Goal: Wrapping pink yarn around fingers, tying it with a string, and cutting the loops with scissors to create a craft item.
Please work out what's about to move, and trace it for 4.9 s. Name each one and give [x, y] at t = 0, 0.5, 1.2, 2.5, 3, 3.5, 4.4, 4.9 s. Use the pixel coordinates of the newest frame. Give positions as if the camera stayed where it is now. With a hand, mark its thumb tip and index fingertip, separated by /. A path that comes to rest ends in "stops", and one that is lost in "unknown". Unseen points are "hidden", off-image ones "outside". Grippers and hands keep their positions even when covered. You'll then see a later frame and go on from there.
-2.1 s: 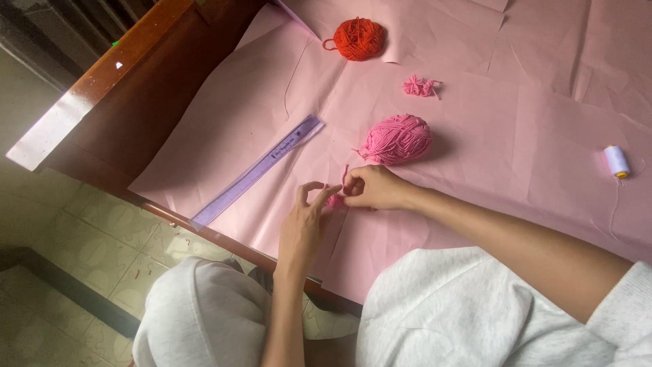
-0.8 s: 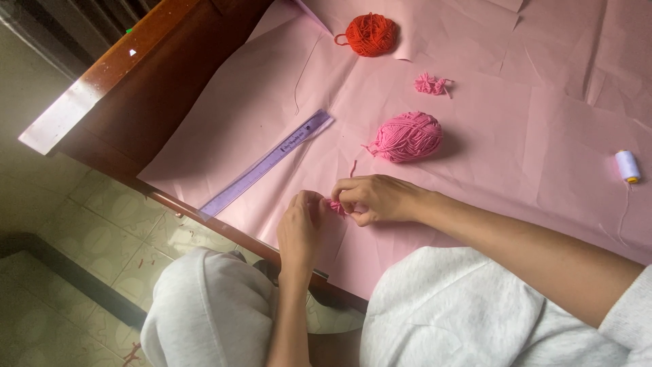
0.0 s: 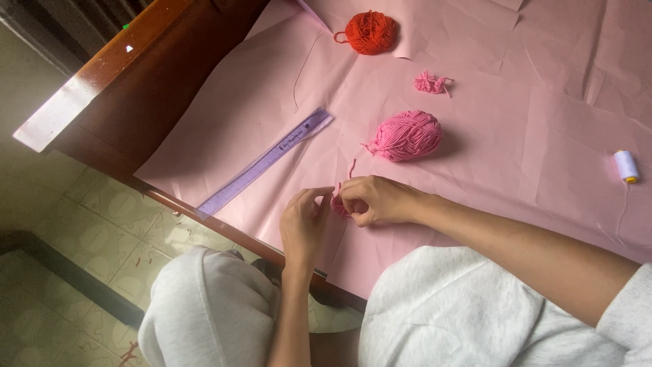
right hand: [356, 218]/[354, 214] [354, 214]/[352, 211] [338, 193]/[338, 191] [342, 201]/[336, 189] [345, 199]/[337, 191] [341, 200]/[333, 189] stops

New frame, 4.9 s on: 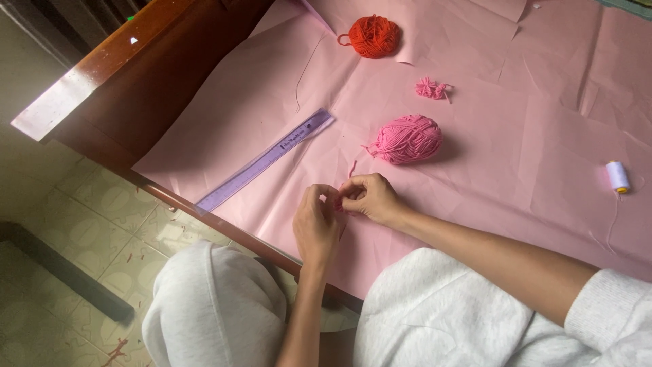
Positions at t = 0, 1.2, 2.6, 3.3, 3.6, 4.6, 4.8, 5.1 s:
small pink yarn bundle: [339, 204] [342, 203] [338, 197] [336, 200] [334, 199] [364, 89] [379, 95] [379, 105]
left hand: [330, 202]/[335, 197] [335, 192]/[333, 189] [329, 193]/[327, 189] [315, 191]/[314, 186] [313, 192]/[308, 185] [336, 65]/[330, 65] [351, 79]/[343, 78] [362, 90]/[356, 89]
right hand: [341, 204]/[335, 194] [339, 195]/[336, 191] [348, 203]/[350, 201] [352, 209]/[360, 208] [355, 212]/[357, 212] [399, 97]/[394, 102] [410, 89]/[404, 94] [411, 90]/[408, 98]

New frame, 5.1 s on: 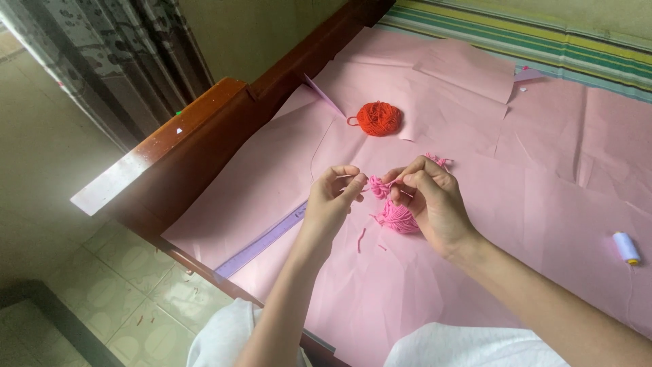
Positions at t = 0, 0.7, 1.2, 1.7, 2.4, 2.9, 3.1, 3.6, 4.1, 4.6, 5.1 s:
small pink yarn bundle: [378, 188] [386, 181] [383, 185] [384, 185] [384, 197] [375, 195] [374, 195] [378, 203] [379, 206] [380, 205] [373, 203]
left hand: [363, 176]/[359, 172] [360, 165]/[373, 180] [378, 178]/[373, 177] [377, 175]/[373, 180] [390, 183]/[385, 185] [380, 178]/[378, 179] [375, 179]/[375, 177] [386, 183]/[379, 157] [384, 187]/[376, 173] [386, 183]/[380, 183] [384, 184]/[375, 181]
right hand: [404, 176]/[402, 183] [414, 169]/[411, 174] [409, 172]/[408, 178] [400, 186]/[398, 189] [385, 191]/[381, 201] [384, 194]/[382, 200] [399, 182]/[396, 187] [390, 176]/[383, 176] [382, 180]/[373, 183] [385, 180]/[391, 177] [378, 188]/[378, 185]

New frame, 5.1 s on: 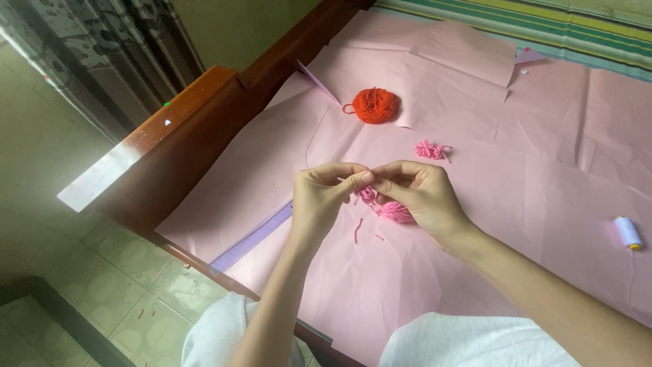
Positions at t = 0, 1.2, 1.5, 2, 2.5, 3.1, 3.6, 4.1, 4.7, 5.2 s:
small pink yarn bundle: [367, 194] [377, 188] [375, 188] [375, 192] [375, 185] [368, 188] [369, 185] [375, 170] [379, 177] [383, 187]
left hand: [378, 174]/[369, 172] [386, 167]/[380, 168] [375, 168]/[371, 169] [375, 173]/[372, 177] [374, 171]/[368, 177] [366, 163]/[372, 171] [375, 163]/[372, 167] [359, 161]/[358, 166] [362, 172]/[363, 179] [374, 170]/[375, 178]
right hand: [372, 179]/[372, 175] [382, 175]/[380, 166] [380, 179]/[376, 170] [370, 183]/[371, 171] [383, 181]/[383, 167] [374, 181]/[374, 178] [375, 180]/[379, 178] [397, 172]/[394, 172] [401, 179]/[400, 178] [391, 173]/[387, 173]

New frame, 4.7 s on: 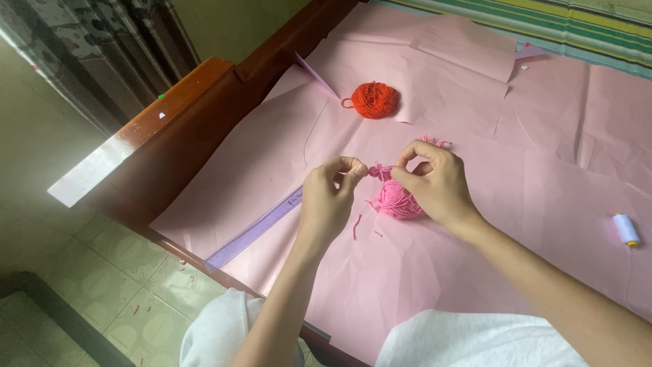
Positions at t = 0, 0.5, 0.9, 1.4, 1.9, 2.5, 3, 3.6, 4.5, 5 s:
small pink yarn bundle: [380, 172] [384, 182] [388, 185] [388, 180] [383, 172] [379, 174] [382, 165] [377, 169] [361, 160] [369, 161]
left hand: [363, 167]/[364, 174] [376, 165]/[376, 173] [384, 169]/[385, 176] [398, 186]/[387, 170] [374, 184]/[370, 155] [367, 178]/[365, 152] [385, 173]/[378, 168] [371, 161]/[371, 162] [364, 159]/[357, 167] [372, 160]/[372, 171]
right hand: [402, 174]/[401, 173] [393, 168]/[389, 168] [387, 168]/[382, 167] [385, 162]/[381, 163] [399, 156]/[389, 153] [384, 167]/[379, 163] [388, 160]/[383, 157] [385, 164]/[383, 163] [504, 164]/[501, 160] [559, 290]/[584, 270]

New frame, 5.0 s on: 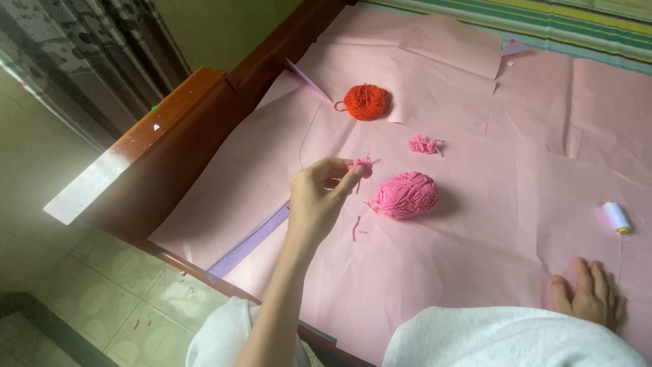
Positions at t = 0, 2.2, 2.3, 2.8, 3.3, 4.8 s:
small pink yarn bundle: [363, 167] [374, 238] [374, 233] [374, 233] [374, 233] [301, 120]
green-handled scissors: hidden hidden hidden [399, 183] [414, 194] [401, 176]
left hand: [366, 164]/[366, 175] [26, 179]/[29, 137] [40, 185]/[42, 142] [402, 193]/[397, 167] [369, 255]/[364, 222] [304, 115]/[310, 120]
right hand: [556, 280]/[579, 260] [371, 243]/[382, 243] [371, 237]/[377, 222] [402, 167]/[386, 184] [410, 170]/[402, 183] [409, 179]/[396, 161]

